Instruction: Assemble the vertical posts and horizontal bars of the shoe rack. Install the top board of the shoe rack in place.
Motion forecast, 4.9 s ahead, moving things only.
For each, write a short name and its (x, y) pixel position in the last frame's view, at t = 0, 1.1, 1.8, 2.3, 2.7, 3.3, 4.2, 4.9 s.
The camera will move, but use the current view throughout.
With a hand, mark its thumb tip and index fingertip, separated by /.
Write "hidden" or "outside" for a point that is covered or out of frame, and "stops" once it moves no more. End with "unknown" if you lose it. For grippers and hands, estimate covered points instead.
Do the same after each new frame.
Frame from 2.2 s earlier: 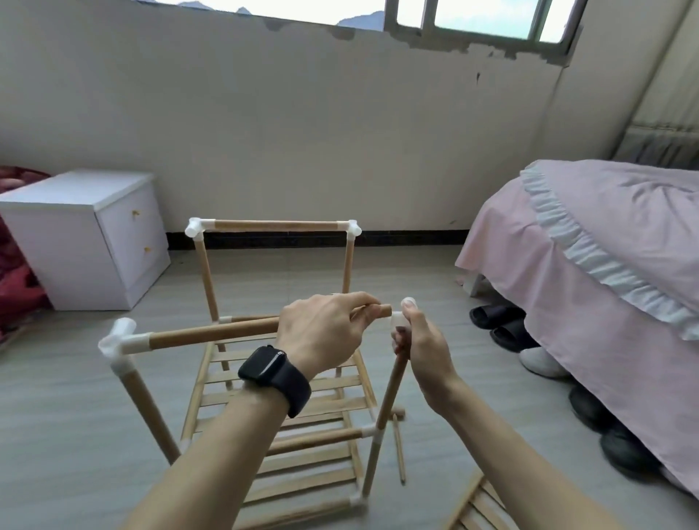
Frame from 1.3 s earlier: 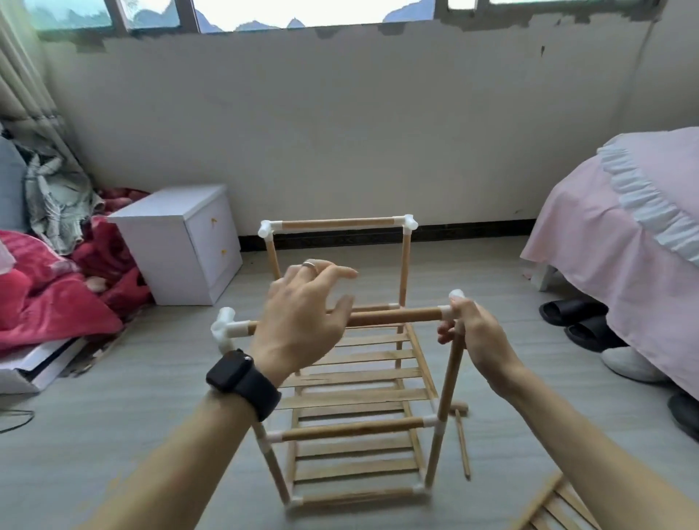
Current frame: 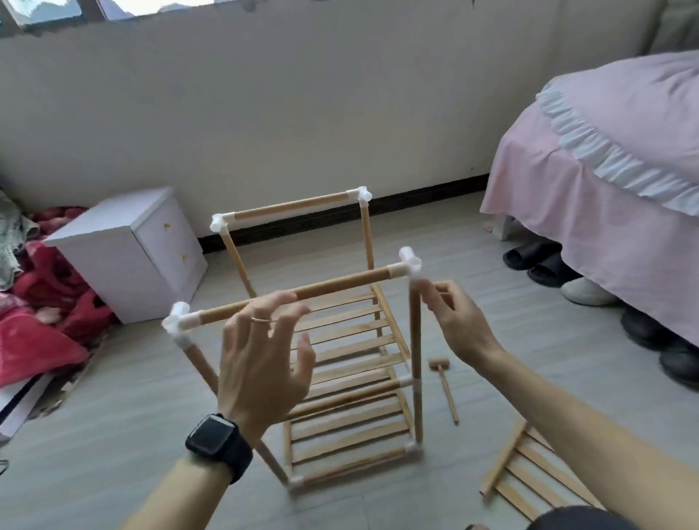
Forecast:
wooden shoe rack frame with white connectors: (333, 350) (333, 350) (333, 350) (333, 350) (333, 350) (333, 350) (333, 350) (325, 383)
slatted wooden shelf board: (537, 479) (606, 513) (635, 281) outside (163, 52) (201, 132) (269, 248) (268, 262)
left hand: (305, 334)/(302, 305) (406, 385)/(385, 396) (426, 390)/(415, 385) (168, 138)/(207, 177) (55, 194)/(136, 261) (83, 212)/(139, 266) (162, 298)/(197, 304) (160, 328)/(181, 346)
right hand: (423, 280)/(419, 294) (542, 524)/(551, 523) (506, 286)/(510, 275) (327, 217)/(308, 190) (219, 233)/(204, 214) (396, 203)/(391, 220) (397, 243)/(390, 261) (392, 251)/(385, 270)

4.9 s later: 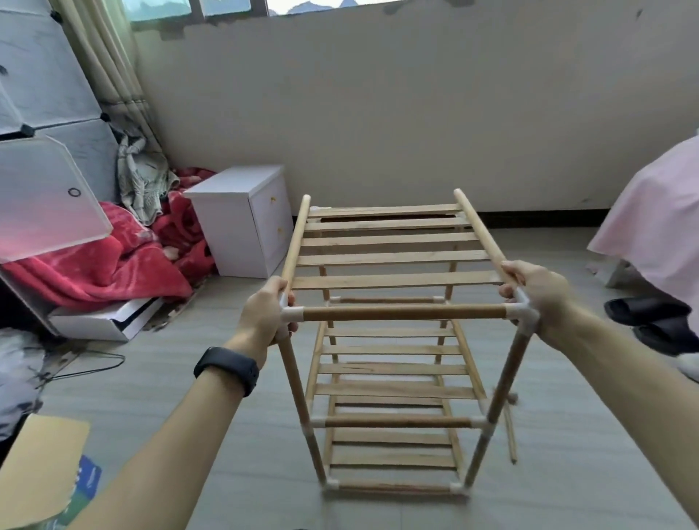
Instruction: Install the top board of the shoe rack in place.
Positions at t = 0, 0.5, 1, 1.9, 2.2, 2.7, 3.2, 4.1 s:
wooden shoe rack frame with white connectors: (393, 372) (398, 370) (392, 374) (387, 371) (399, 357) (398, 363) (395, 364) (377, 360)
slatted wooden shelf board: (391, 243) (393, 246) (394, 246) (390, 247) (390, 241) (390, 233) (389, 234) (386, 228)
left hand: (283, 279)/(296, 299) (291, 273)/(302, 297) (291, 274)/(298, 288) (291, 266)/(288, 268) (428, 267)/(410, 247) (458, 275)/(421, 300) (432, 270)/(415, 295) (428, 281)/(425, 288)
right hand: (503, 260)/(490, 277) (491, 269)/(504, 286) (340, 317)/(341, 275) (350, 306)/(347, 259) (519, 256)/(516, 285) (496, 268)/(480, 282) (487, 274)/(473, 288) (449, 276)/(425, 304)

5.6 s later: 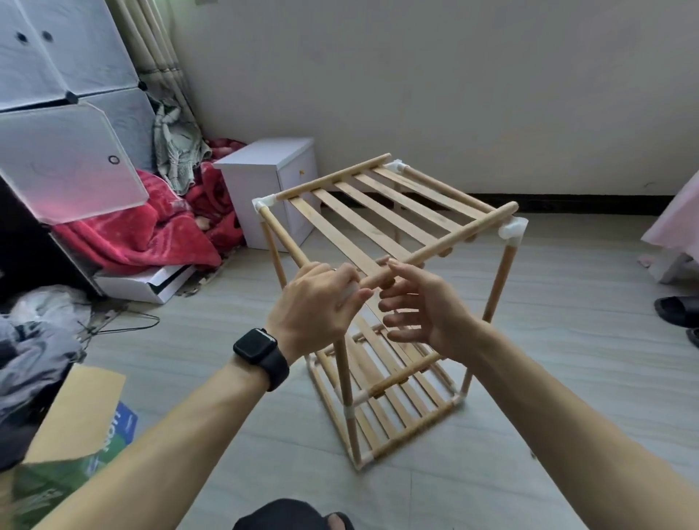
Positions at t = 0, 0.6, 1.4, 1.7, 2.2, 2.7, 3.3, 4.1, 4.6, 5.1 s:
wooden shoe rack frame with white connectors: (382, 344) (370, 343) (351, 329) (344, 335) (345, 324) (358, 331) (357, 340) (351, 340) (359, 342) (342, 330)
slatted wooden shelf board: (384, 215) (374, 217) (352, 217) (332, 223) (332, 224) (336, 228) (331, 238) (329, 238) (331, 238) (336, 220)
left hand: (368, 287)/(354, 285) (354, 292)/(345, 284) (266, 261)/(259, 235) (222, 250)/(225, 232) (443, 296)/(444, 256) (431, 291)/(427, 265) (432, 291)/(426, 267) (432, 290)/(425, 267) (432, 289)/(431, 269) (385, 275)/(386, 273)
right hand: (385, 261)/(374, 291) (364, 265)/(350, 295) (391, 245)/(381, 259) (367, 302)/(365, 313) (446, 269)/(428, 281) (449, 275)/(429, 311) (457, 277)/(434, 314) (460, 278)/(435, 313) (450, 278)/(434, 313) (429, 284)/(393, 321)

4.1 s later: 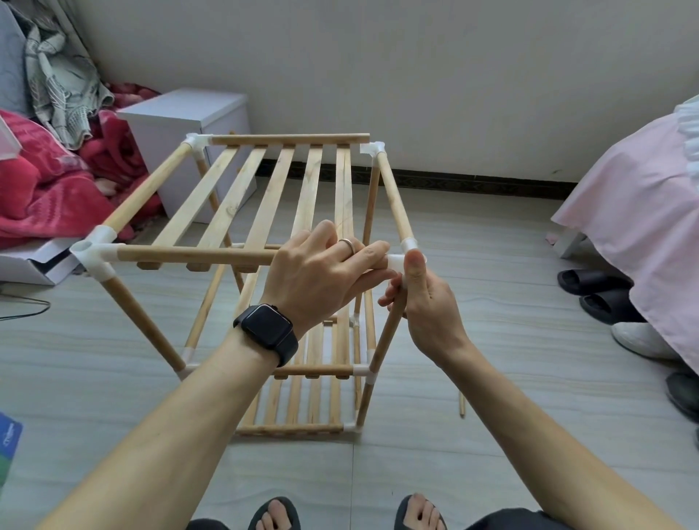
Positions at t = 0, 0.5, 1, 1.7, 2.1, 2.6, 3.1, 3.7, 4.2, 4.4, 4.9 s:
wooden shoe rack frame with white connectors: (295, 322) (304, 325) (284, 312) (296, 329) (281, 308) (280, 303) (292, 310) (295, 306) (310, 302) (304, 304) (304, 304)
slatted wooden shelf board: (268, 202) (269, 203) (276, 180) (258, 174) (258, 174) (258, 174) (293, 179) (298, 181) (310, 170) (303, 171) (303, 172)
left hand: (386, 265)/(377, 240) (385, 264)/(384, 242) (333, 249)/(334, 247) (380, 230)/(369, 209) (336, 222)/(311, 250) (342, 256)/(331, 272) (355, 263)/(324, 276) (348, 258)/(325, 259) (333, 204)/(332, 220) (297, 176)/(312, 184) (356, 195)/(354, 192)
right hand: (413, 252)/(386, 289) (404, 252)/(384, 290) (384, 258)/(342, 299) (441, 187)/(432, 198) (423, 195)/(402, 226) (357, 217)/(324, 247) (345, 243)/(336, 254) (348, 240)/(332, 251) (387, 198)/(361, 233) (349, 213)/(345, 228) (374, 214)/(369, 228)

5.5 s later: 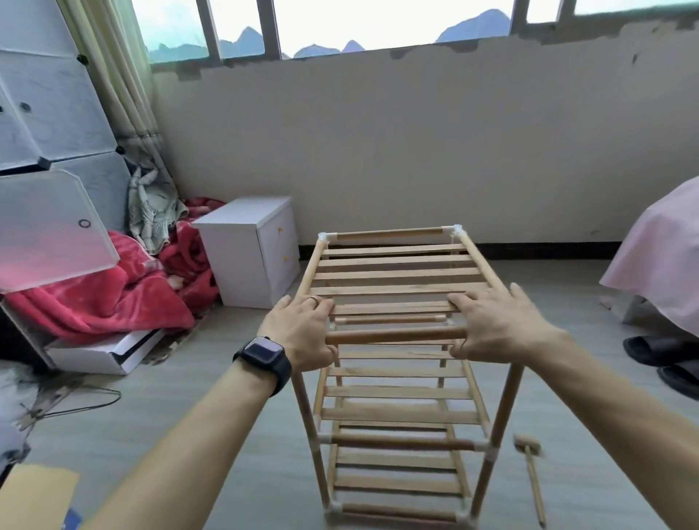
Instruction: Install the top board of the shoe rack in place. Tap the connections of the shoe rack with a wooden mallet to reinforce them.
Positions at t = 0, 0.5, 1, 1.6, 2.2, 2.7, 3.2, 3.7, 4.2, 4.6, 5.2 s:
wooden shoe rack frame with white connectors: (399, 382) (400, 377) (400, 384) (412, 390) (424, 407) (421, 393) (408, 384) (401, 374) (382, 369) stops
slatted wooden shelf board: (395, 276) (396, 276) (420, 290) (417, 283) (439, 293) (429, 286) (416, 275) (403, 271) (379, 269) stops
small wooden mallet: (532, 473) (532, 473) (532, 473) (532, 473) (532, 473) (532, 473) (532, 473) (532, 473) (532, 473) (532, 473) (540, 459)
left hand: (337, 342)/(336, 298) (346, 324)/(335, 310) (402, 286)/(391, 283) (381, 345)/(384, 341) (379, 373)/(359, 307) (375, 335)/(360, 316) (365, 320)/(349, 307) (355, 310)/(343, 301) (437, 332)/(427, 296) (501, 477)/(532, 432) outside
right hand: (445, 344)/(445, 298) (471, 321)/(462, 304) (529, 316)/(518, 295) (528, 280)/(527, 278) (507, 371)/(494, 324) (518, 336)/(509, 329) (493, 319)/(484, 310) (479, 310)/(475, 306) (462, 340)/(464, 300) (536, 480)/(547, 460) outside

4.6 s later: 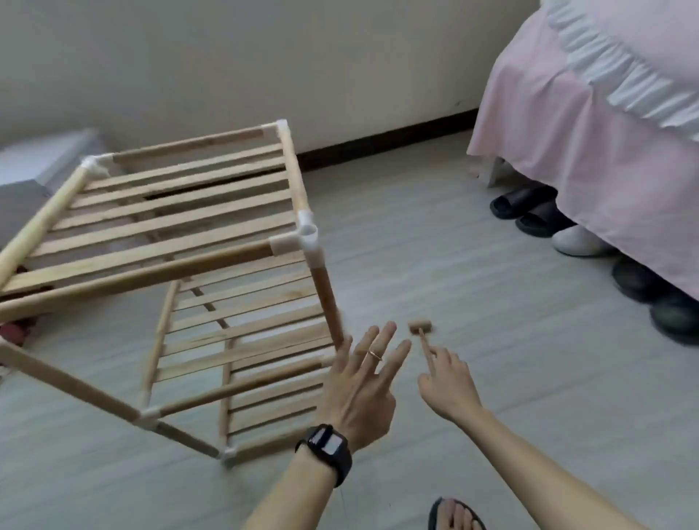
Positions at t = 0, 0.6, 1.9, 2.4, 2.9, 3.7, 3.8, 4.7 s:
wooden shoe rack frame with white connectors: (235, 317) (235, 317) (256, 324) (251, 324) (247, 328) (251, 319) (251, 321) (232, 351)
small wooden mallet: (425, 343) (425, 365) outside (268, 145) (343, 144) (308, 122) (303, 182) (311, 230)
left hand: (382, 397)/(403, 342) (397, 482)/(390, 438) (207, 292)/(194, 253) (213, 313)/(194, 252) (205, 320)/(190, 255) (211, 322)/(194, 259) (213, 322)/(193, 260) (71, 316)/(100, 327)
right hand: (423, 375)/(432, 351) (446, 414)/(444, 408) outside/(316, 8) (263, 122)/(288, 161) (350, 172)/(312, 153) (362, 151)/(344, 163) (350, 203)/(342, 213) (351, 237)/(334, 241)

